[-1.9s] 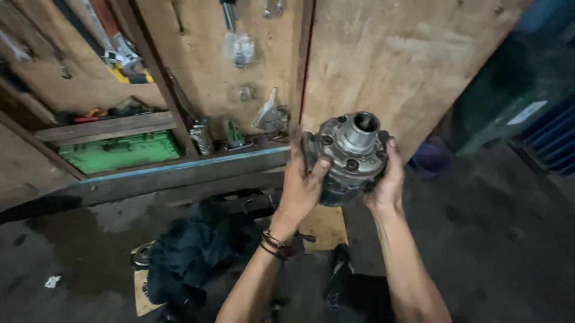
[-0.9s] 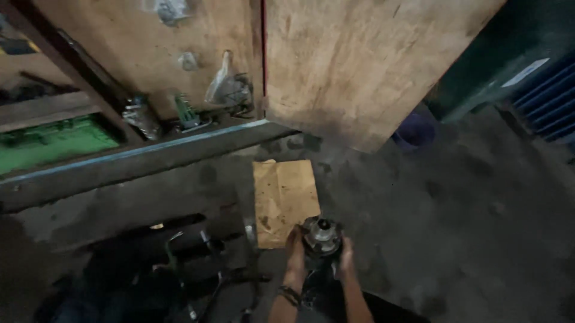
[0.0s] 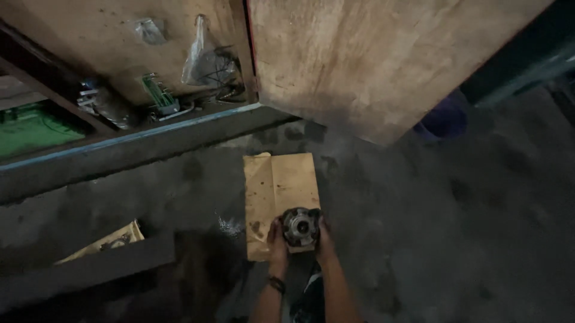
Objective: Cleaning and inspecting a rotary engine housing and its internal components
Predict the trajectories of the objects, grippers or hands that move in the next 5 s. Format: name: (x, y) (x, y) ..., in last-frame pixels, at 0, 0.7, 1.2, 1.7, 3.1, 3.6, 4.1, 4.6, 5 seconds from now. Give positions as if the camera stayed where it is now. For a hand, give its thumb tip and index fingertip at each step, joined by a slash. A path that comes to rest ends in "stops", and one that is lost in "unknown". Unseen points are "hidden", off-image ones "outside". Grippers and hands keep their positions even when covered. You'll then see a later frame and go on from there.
green hex key: (111, 309) (111, 309) (111, 309) (111, 309) (172, 262) (168, 259) (200, 243) (191, 247) (165, 271)
left hand: (276, 222)/(287, 217) (279, 225)/(280, 219) (267, 312)/(261, 292) outside outside outside outside outside outside
right hand: (324, 218)/(318, 218) (317, 221)/(311, 215) (353, 249)/(347, 248) (275, 314)/(285, 288) (215, 260)/(202, 238) (208, 261)/(194, 232) (222, 246)/(224, 225) (215, 249)/(218, 230) (190, 263)/(204, 255)

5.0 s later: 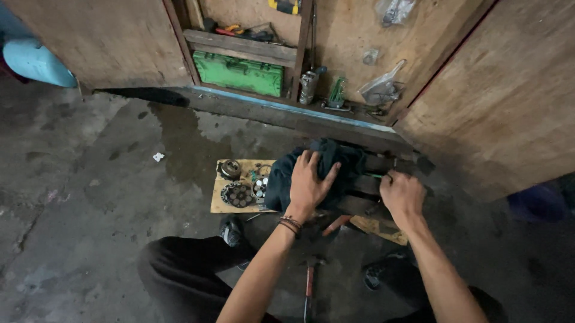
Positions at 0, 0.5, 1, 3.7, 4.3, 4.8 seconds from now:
dark teal rag: (314, 175) (315, 176) (296, 247) (289, 262) stops
green hex key: (377, 177) (393, 168) (384, 249) hidden hidden hidden
left hand: (339, 167)/(322, 159) (339, 168)/(323, 161) (270, 251)/(266, 232) (267, 220)/(263, 218) stops
right hand: (388, 180)/(389, 183) (417, 177)/(412, 175) (415, 258)/(409, 253) (283, 233)/(289, 228) (292, 219)/(295, 216) (296, 222)/(297, 224)

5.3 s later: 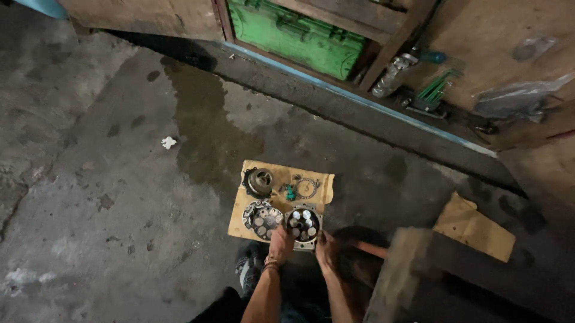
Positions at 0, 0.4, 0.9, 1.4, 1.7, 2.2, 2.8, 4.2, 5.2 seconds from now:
aluminium cylinder housing: (303, 226) (300, 227) (278, 242) outside outside outside outside outside outside
bevel gear with short shaft: hidden hidden (274, 228) outside outside outside outside hidden outside
piston cluster assembly: (303, 224) (299, 224) (279, 239) outside outside outside outside outside outside
left hand: (294, 228)/(290, 228) (286, 236)/(282, 229) (260, 251)/(250, 244) outside outside (558, 272)/(508, 262) outside (525, 309)/(510, 294) (530, 310)/(508, 296)
right hand: (320, 233)/(321, 232) (317, 235)/(318, 229) (311, 244)/(304, 229) outside outside outside outside outside outside

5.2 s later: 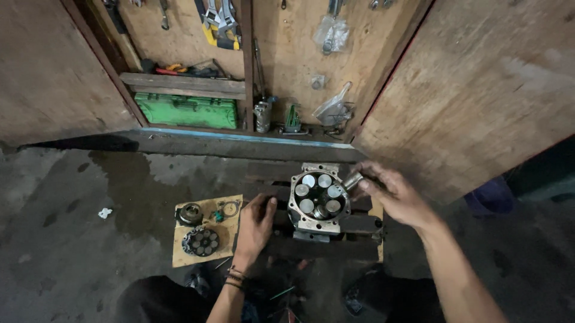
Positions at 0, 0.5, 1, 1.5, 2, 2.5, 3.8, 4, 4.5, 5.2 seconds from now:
bevel gear with short shaft: (351, 182) (353, 208) (311, 279) (244, 230) (254, 210) (258, 205) (261, 195) stops
left hand: (271, 200)/(276, 203) (270, 209)/(270, 204) (317, 292)/(307, 270) (231, 230)/(247, 222) (243, 205)/(255, 202) (250, 199)/(259, 195) (254, 189)/(252, 185) (255, 188)/(257, 186) stops
right hand: (360, 182)/(349, 170) (371, 203)/(355, 188) (329, 280)/(318, 262) (348, 235)/(343, 219) (342, 231)/(336, 215) (340, 225)/(335, 206) (306, 214)/(313, 203) (303, 210)/(315, 202) (307, 206)/(316, 204) (314, 191)/(322, 194)

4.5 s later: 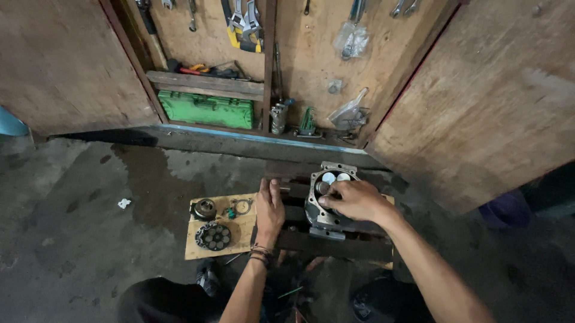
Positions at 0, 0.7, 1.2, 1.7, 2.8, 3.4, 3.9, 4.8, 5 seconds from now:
bevel gear with short shaft: (280, 188) (281, 189) (281, 191) (280, 192) (280, 191) (277, 189) (276, 190) (313, 240) (321, 246)
piston cluster assembly: (332, 188) (336, 189) (361, 184) (378, 197) (381, 222) (374, 219) (376, 219) (381, 218) (381, 218)
left hand: (273, 182)/(277, 184) (273, 181)/(278, 184) (273, 184)/(272, 182) (272, 184)/(275, 184) (272, 184)/(274, 183) (270, 183)/(268, 181) (267, 185)/(269, 186) (295, 241)/(315, 232) (305, 247)/(321, 236)
right hand: (324, 202)/(332, 201) (332, 188)/(338, 192) (359, 178)/(359, 185) (381, 196)/(380, 203) (372, 218)/(378, 219) (368, 234)/(372, 220) (378, 245)/(383, 219) (328, 265)/(333, 231) (326, 266)/(331, 240)

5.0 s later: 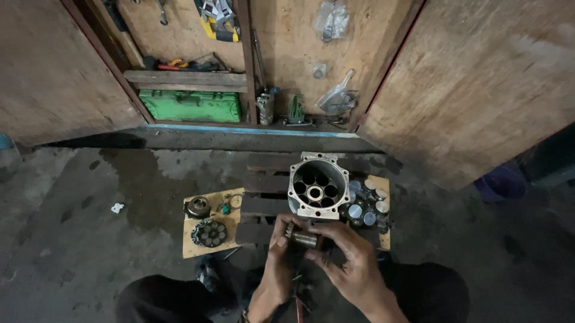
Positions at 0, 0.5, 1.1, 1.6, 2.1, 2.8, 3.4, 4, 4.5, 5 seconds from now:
dark teal rag: (266, 289) (266, 289) (266, 289) (266, 289) (266, 289) (266, 289) (266, 289) (267, 286) (268, 284) (314, 250)
bevel gear with short shaft: (302, 237) (307, 247) (317, 283) (312, 282) (318, 257) (356, 255) (357, 248) (365, 242) (334, 269) hidden
left hand: (284, 241)/(302, 227) (307, 259)/(309, 233) (317, 291)/(323, 263) (313, 292)/(318, 259) (333, 276)/(325, 235) (254, 270)/(249, 287) unknown
right hand: (308, 257)/(311, 230) (327, 272)/(313, 238) (326, 279)/(313, 300) (328, 276)/(328, 270) (340, 253)/(330, 239) (343, 249)/(344, 256) (349, 261)/(348, 244) (360, 251)/(356, 238) (334, 275)/(330, 259) (328, 266)/(331, 243)

